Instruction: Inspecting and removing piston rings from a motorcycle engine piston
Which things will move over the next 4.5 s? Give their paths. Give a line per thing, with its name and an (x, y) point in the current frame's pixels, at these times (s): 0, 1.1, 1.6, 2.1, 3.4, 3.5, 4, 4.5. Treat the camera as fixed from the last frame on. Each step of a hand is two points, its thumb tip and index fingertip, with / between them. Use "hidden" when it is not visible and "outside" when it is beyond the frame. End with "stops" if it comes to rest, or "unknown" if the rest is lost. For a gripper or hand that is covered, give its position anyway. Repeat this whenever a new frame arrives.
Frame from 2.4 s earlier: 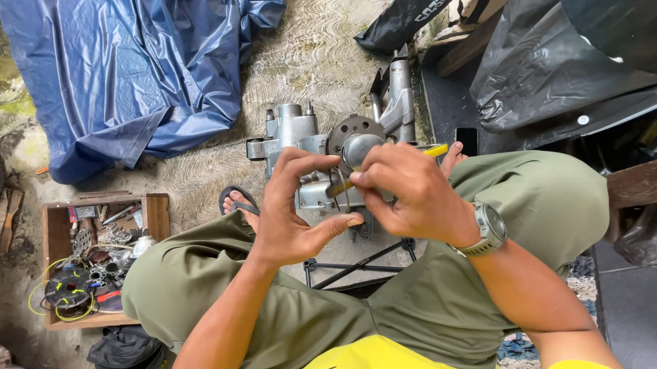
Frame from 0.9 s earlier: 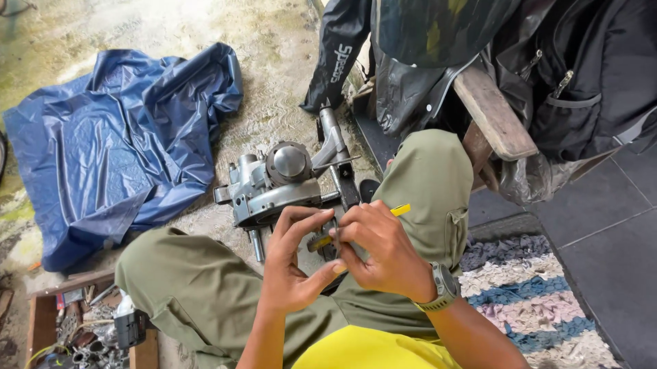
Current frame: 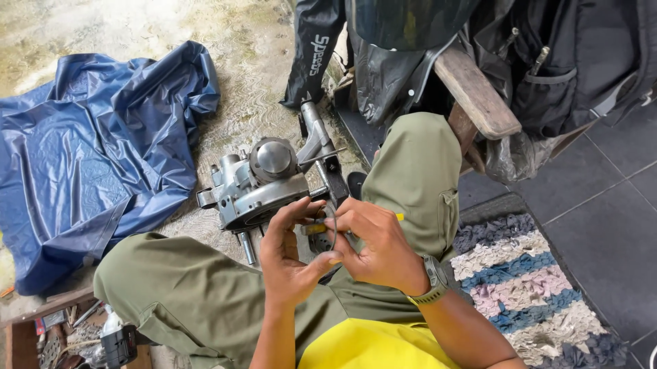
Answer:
thin metal piston ring: (328, 228) (311, 230) (311, 231) (308, 230) (309, 233) stops
small yellow-handled brush: (351, 223) (333, 227) (329, 228) (327, 228) (329, 233) (329, 229) (331, 229) (331, 234)
left hand: (338, 258)/(305, 200) (321, 253)/(278, 207) (322, 258)/(282, 210) (315, 252)/(275, 212) (319, 254)/(269, 215) (318, 253)/(268, 216) (321, 254)/(270, 215) (321, 257)/(270, 215)
right hand: (333, 232)/(337, 233) (318, 233)/(306, 211) (320, 234)/(310, 211) (321, 236)/(314, 209) (314, 240)/(309, 235) (318, 233)/(313, 229) (316, 236)/(311, 228) (315, 240)/(309, 232)

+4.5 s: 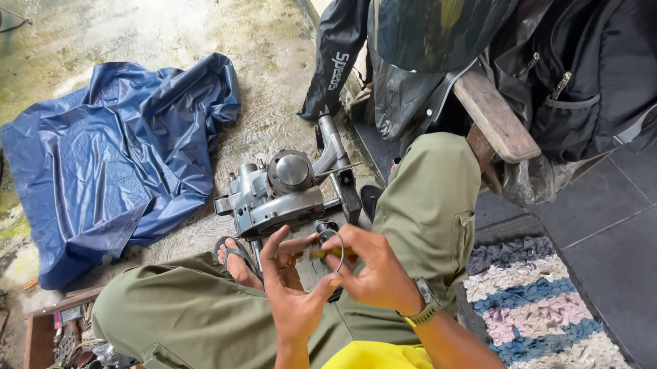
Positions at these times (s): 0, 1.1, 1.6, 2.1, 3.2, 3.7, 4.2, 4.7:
thin metal piston ring: (327, 252) (326, 250) (326, 250) (316, 246) (295, 247) (308, 246) (295, 239) (323, 264)
small yellow-handled brush: (346, 251) (344, 249) (343, 249) (344, 244) (345, 227) (357, 236) (357, 228) (351, 236)
left hand: (336, 274)/(287, 229) (336, 272)/(282, 231) (337, 271)/(284, 231) (327, 266)/(273, 228) (302, 270)/(254, 233) (318, 272)/(261, 226) (269, 262)/(278, 215) (295, 275)/(320, 230)
right hand: (330, 256)/(324, 248) (328, 254)/(324, 246) (329, 255)/(324, 246) (332, 247)/(331, 239) (349, 232)/(355, 217) (341, 243)/(342, 233) (345, 231)/(343, 221) (331, 243)/(343, 247)

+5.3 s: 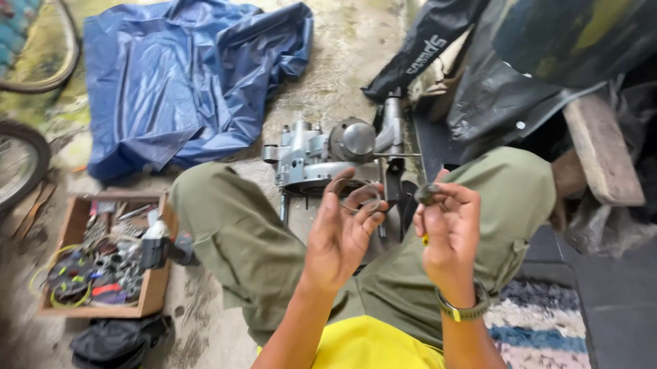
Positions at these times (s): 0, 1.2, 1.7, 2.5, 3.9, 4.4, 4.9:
thin metal piston ring: (359, 198) (353, 199) (353, 200) (374, 210) (376, 233) (381, 229) (378, 222)
small yellow-handled brush: (426, 210) (397, 221) (407, 208) (419, 216) (408, 234) (414, 230) (420, 227)
left hand: (330, 198)/(349, 170) (327, 207)/(341, 173) (323, 203)/(354, 177) (341, 213)/(370, 189) (347, 205)/(396, 224) (358, 198)/(398, 224) (355, 195)/(395, 218)
right hand: (434, 204)/(438, 184) (388, 220)/(391, 212) (411, 213)/(410, 206) (404, 211)/(405, 210) (404, 224)/(392, 224) (405, 219)/(395, 218) (413, 230)/(418, 221)

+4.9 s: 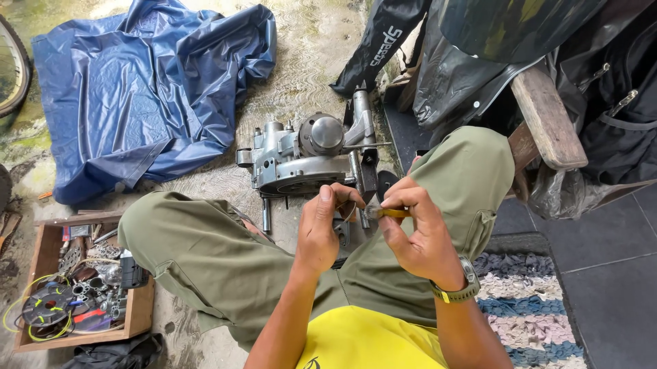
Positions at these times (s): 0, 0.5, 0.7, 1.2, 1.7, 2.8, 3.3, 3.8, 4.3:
small yellow-handled brush: (388, 212) (372, 213) (363, 221) (364, 222) (369, 217) (369, 217) (368, 216) (368, 219) (367, 213)
left hand: (322, 188)/(364, 207) (334, 190)/(361, 208) (329, 189)/(359, 207) (325, 191)/(360, 205) (315, 195)/(360, 194) (341, 215)/(365, 205) (341, 215)/(358, 199) (335, 224)/(346, 197) (334, 226)/(345, 198)
right hand: (382, 216)/(386, 206) (374, 216)/(370, 209) (364, 222)/(364, 221) (364, 224)/(364, 222) (372, 221)/(373, 222) (371, 222)/(371, 219) (373, 221)/(372, 217) (371, 224)/(371, 222) (372, 218)/(373, 218)

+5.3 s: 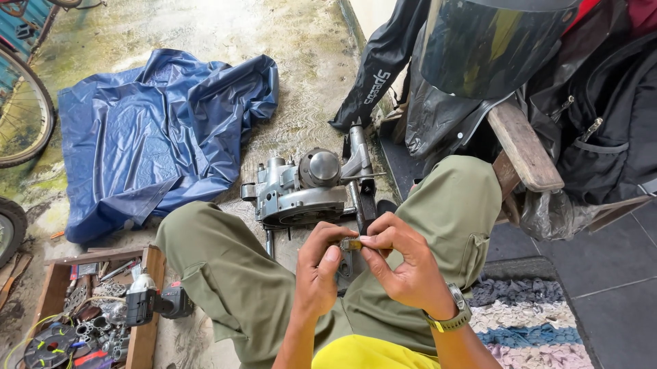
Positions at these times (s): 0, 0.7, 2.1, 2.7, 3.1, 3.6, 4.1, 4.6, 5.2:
small yellow-handled brush: (361, 244) (364, 241) (375, 242) (385, 235) (388, 229) (386, 230) (383, 236) (388, 230) (389, 233)
left hand: (335, 247)/(355, 237) (336, 245)/(349, 222) (339, 249)/(358, 226) (335, 243)/(361, 237) (335, 244)/(363, 230) (336, 243)/(363, 237) (333, 250)/(364, 236) (333, 248)/(355, 225) (331, 243)/(362, 232)
right hand: (365, 249)/(365, 246) (366, 247)/(366, 245) (364, 251)/(361, 237) (367, 244)/(361, 238) (372, 238)/(364, 231) (369, 240)/(361, 236) (366, 246)/(359, 241) (371, 238)/(364, 230) (368, 242)/(365, 237)

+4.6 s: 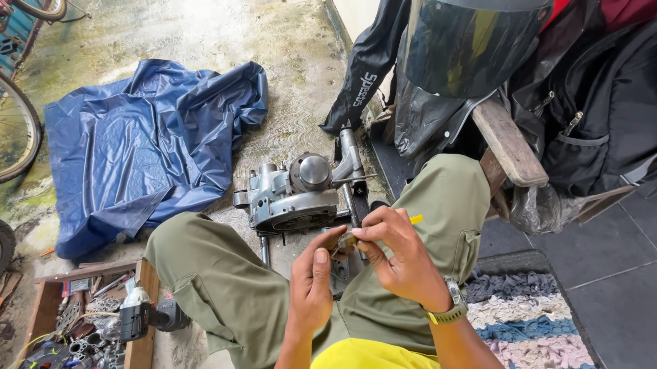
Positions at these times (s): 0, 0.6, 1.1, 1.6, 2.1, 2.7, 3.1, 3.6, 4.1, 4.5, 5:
thin metal piston ring: (338, 247) (337, 249) (335, 254) (337, 260) (339, 250) (337, 254) (348, 250) (345, 256) (338, 253) (330, 256) (320, 253)
small yellow-handled brush: (378, 232) (379, 235) (379, 236) (375, 243) (377, 240) (378, 238) (389, 235) (385, 239) (375, 238) (367, 239) (362, 238)
left hand: (323, 253)/(345, 229) (321, 248)/(353, 236) (317, 249)/(349, 246) (315, 249)/(358, 247) (322, 244)/(353, 234) (318, 243)/(353, 245) (335, 254)/(357, 243) (332, 255)/(355, 239) (329, 256)/(350, 244) (319, 256)/(327, 253) (306, 261)/(321, 256)
right hand: (362, 241)/(354, 234) (359, 245)/(355, 240) (356, 249)/(352, 241) (353, 261)/(352, 254) (361, 254)/(357, 249) (363, 252)/(358, 247) (371, 246)/(369, 241) (367, 251)/(365, 246) (361, 252)/(358, 246) (356, 250)/(354, 245) (352, 249)/(352, 245)

